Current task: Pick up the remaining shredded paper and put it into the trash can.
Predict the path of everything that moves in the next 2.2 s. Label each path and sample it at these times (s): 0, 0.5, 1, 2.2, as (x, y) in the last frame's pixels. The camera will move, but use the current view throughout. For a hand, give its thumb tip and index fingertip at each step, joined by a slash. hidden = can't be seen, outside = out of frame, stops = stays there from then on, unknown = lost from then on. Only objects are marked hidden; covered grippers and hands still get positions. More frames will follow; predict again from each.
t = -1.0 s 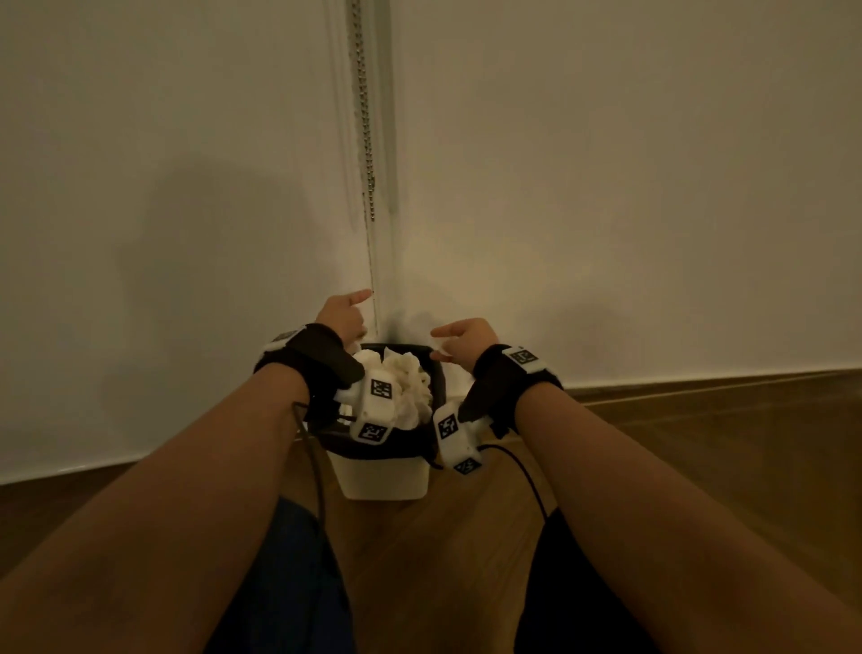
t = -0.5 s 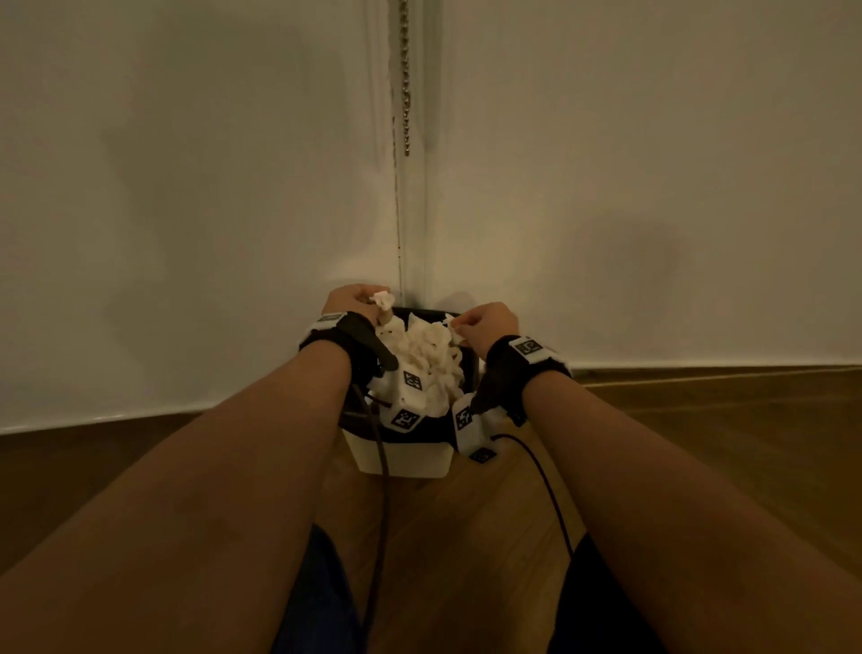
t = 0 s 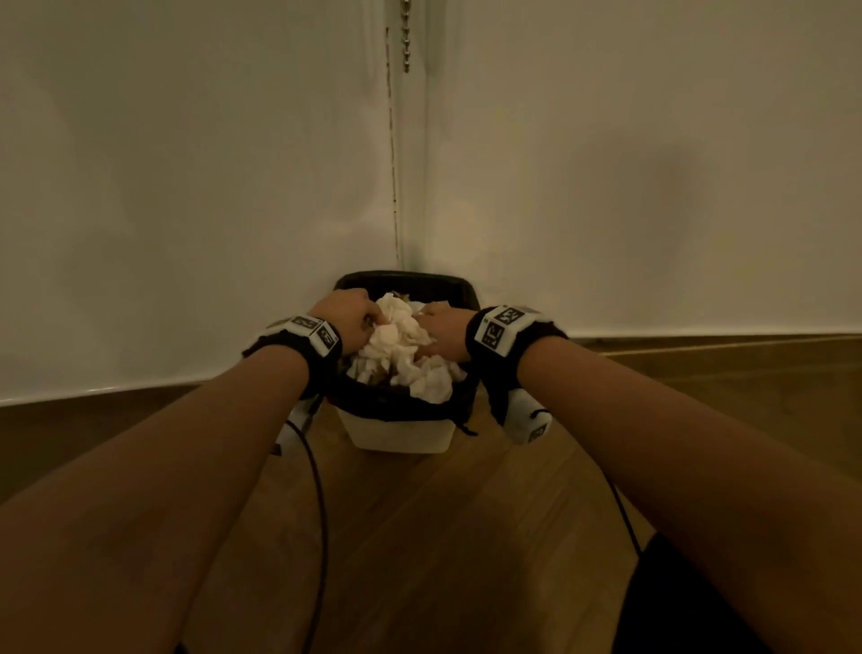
left hand: (374, 319)/(383, 319) (385, 333)/(375, 318) (374, 305)/(372, 304) (406, 361)/(395, 325)
right hand: (415, 352)/(415, 317) (417, 338)/(422, 306) (434, 314)/(437, 316) (420, 367)/(405, 308)

